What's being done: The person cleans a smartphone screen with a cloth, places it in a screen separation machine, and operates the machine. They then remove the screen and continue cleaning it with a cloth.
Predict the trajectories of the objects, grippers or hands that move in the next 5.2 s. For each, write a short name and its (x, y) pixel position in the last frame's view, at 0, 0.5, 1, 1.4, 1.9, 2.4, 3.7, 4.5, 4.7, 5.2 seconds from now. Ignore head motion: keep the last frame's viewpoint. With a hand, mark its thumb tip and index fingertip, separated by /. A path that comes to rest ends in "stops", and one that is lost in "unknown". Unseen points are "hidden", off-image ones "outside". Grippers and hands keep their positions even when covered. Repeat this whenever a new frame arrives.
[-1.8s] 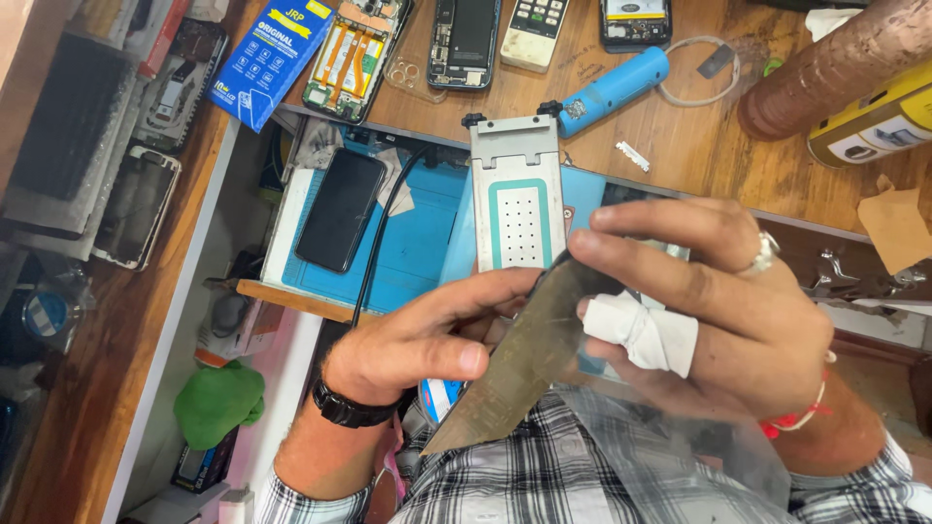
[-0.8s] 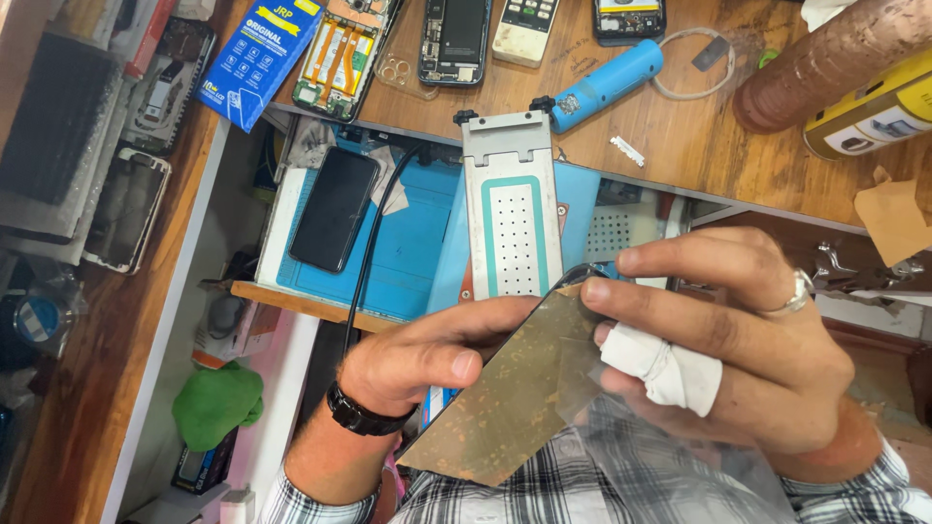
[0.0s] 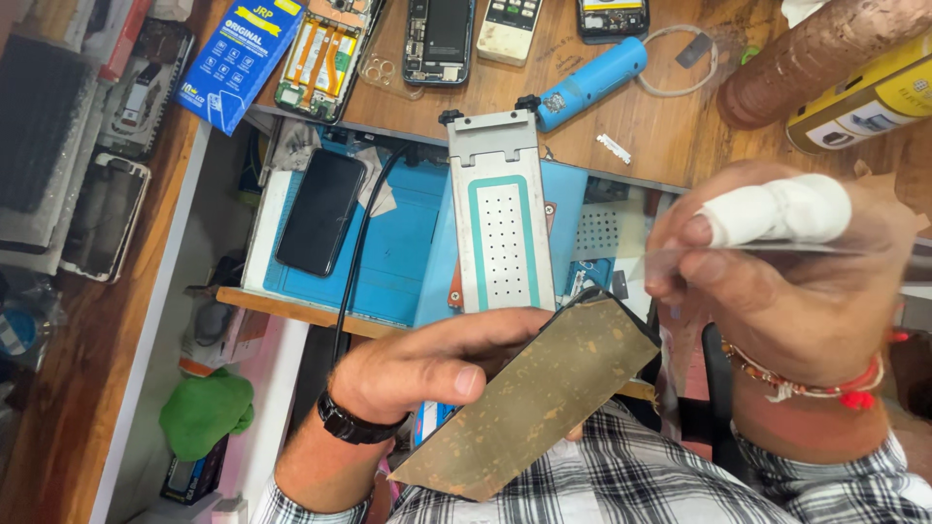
smartphone with cracked, partly lifted screen: (527, 396) (528, 400) (515, 405) (517, 415) (518, 417) (518, 418) (525, 415) (526, 416) (526, 416) (531, 422)
clear plastic sheet: (786, 262) (784, 300) (789, 311) (781, 358) (786, 367) (796, 362) (790, 266) (738, 215) (730, 211) (758, 230)
left hand: (466, 378)/(577, 339) (476, 388)/(571, 341) (484, 390)/(569, 341) (491, 406)/(571, 355) (492, 399)/(571, 356) (494, 396)/(578, 357) (510, 394)/(583, 349) (511, 394)/(578, 343) (505, 386)/(577, 345) (503, 394)/(590, 370)
right hand: (696, 253)/(699, 233) (655, 280)/(667, 250) (678, 301)/(659, 271) (700, 321)/(671, 298) (716, 323)/(686, 305) (709, 338)/(684, 306) (667, 331)/(662, 292) (644, 358)/(633, 286) (643, 362)/(638, 284) (647, 377)/(636, 299)

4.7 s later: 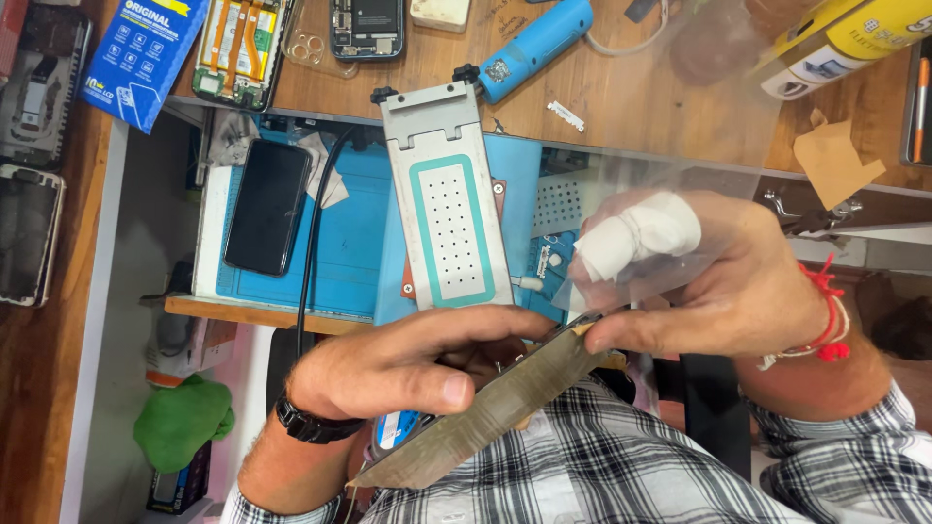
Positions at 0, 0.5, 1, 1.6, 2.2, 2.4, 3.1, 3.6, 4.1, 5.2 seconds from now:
smartphone with cracked, partly lifted screen: (484, 412) (487, 419) (487, 423) (512, 457) (525, 466) (526, 468) (531, 469) (532, 473) (532, 476) (540, 477)
clear plastic sheet: (684, 175) (715, 194) (769, 220) (750, 327) (754, 350) (755, 368) (756, 359) (751, 357) (750, 358) (751, 347)
left hand: (456, 385)/(540, 328) (449, 397)/(554, 353) (451, 400)/(553, 359) (477, 437)/(574, 369) (492, 458)/(582, 380) (497, 461)/(584, 378) (501, 464)/(588, 385) (503, 466)/(582, 393) (510, 473)/(586, 393) (525, 472)/(594, 402)
right hand: (603, 345)/(592, 262) (607, 361)/(591, 280) (661, 329)/(632, 287) (622, 358)/(627, 328) (629, 367)/(632, 338) (625, 368)/(631, 343) (638, 381)/(634, 352) (637, 388)/(629, 358) (633, 387)/(627, 360) (687, 408)/(637, 358)

